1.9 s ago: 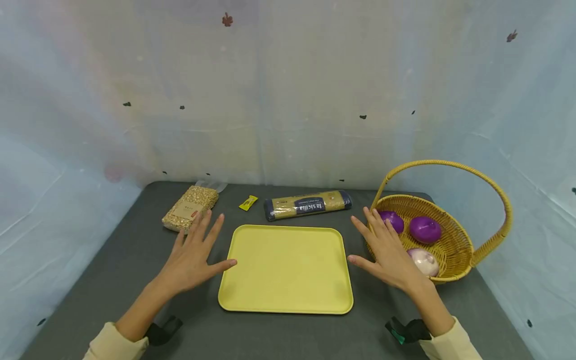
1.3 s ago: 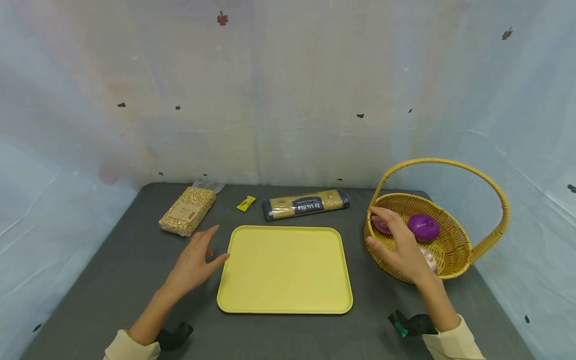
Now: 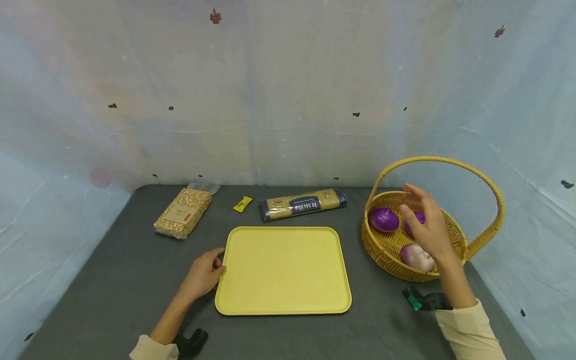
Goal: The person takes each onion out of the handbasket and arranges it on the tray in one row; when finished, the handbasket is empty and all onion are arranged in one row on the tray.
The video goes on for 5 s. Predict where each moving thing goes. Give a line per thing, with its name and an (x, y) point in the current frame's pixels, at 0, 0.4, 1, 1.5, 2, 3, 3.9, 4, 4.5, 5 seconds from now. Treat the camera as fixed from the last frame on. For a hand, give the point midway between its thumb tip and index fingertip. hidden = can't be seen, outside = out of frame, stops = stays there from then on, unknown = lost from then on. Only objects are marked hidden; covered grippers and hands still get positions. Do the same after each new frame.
right hand: (402, 196) (405, 192) (409, 184) (413, 182) (415, 180) (419, 191) (416, 202) (415, 204) (406, 216) (404, 219)

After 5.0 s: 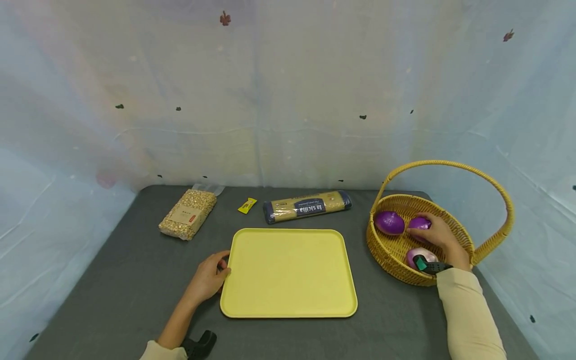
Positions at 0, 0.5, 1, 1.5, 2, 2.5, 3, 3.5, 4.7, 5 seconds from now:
purple onion: (421, 226) (421, 217) (422, 205) (414, 204) (396, 205) (366, 204) (340, 210) (311, 217) (264, 239) (259, 243)
right hand: (410, 222) (410, 212) (409, 201) (400, 199) (382, 202) (352, 203) (325, 209) (295, 217) (248, 241) (244, 244)

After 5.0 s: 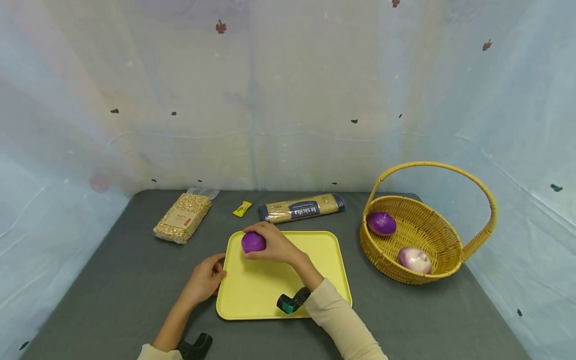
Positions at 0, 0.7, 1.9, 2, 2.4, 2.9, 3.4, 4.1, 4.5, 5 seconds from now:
purple onion: (255, 244) (247, 249) stops
right hand: (240, 245) (232, 251) (229, 248) (230, 247) (236, 238) (258, 226) (283, 217) (309, 208) (330, 203) (351, 202)

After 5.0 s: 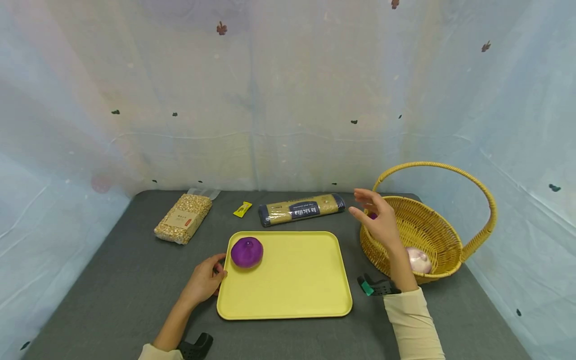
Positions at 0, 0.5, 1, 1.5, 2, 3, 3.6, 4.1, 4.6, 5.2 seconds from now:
right hand: (351, 202) (367, 200) (378, 195) (384, 190) (388, 187) (390, 191) (385, 200) (376, 209) (374, 217) (372, 221)

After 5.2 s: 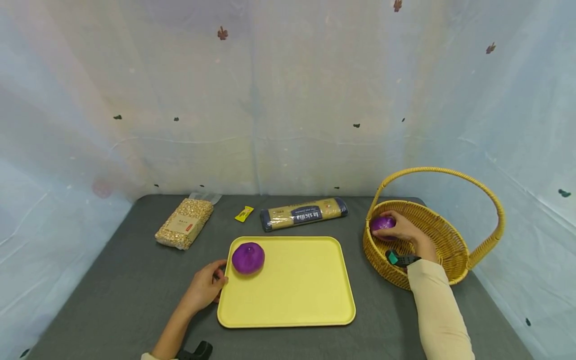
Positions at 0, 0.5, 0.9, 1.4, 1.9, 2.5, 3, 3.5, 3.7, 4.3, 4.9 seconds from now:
purple onion: (384, 227) (385, 225) (391, 220) (396, 212) (393, 210) (372, 210) (348, 215) (329, 221) (322, 224) (302, 235) (289, 248)
right hand: (376, 225) (377, 223) (384, 218) (388, 208) (384, 207) (362, 210) (338, 215) (317, 221) (310, 224) (289, 236) (278, 250)

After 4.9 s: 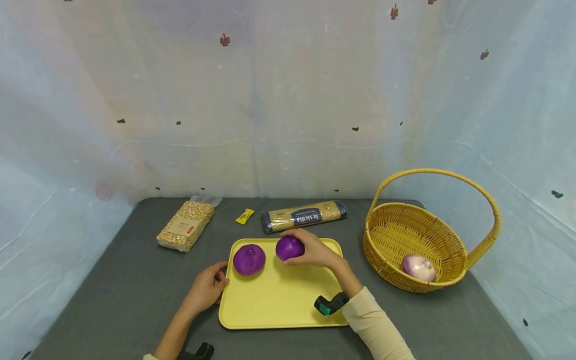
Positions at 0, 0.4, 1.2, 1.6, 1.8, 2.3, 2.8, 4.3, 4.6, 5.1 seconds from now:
right hand: (279, 251) (278, 254) (274, 258) (272, 259) (271, 259) (273, 257) (281, 245) (341, 219) (353, 218) (372, 213)

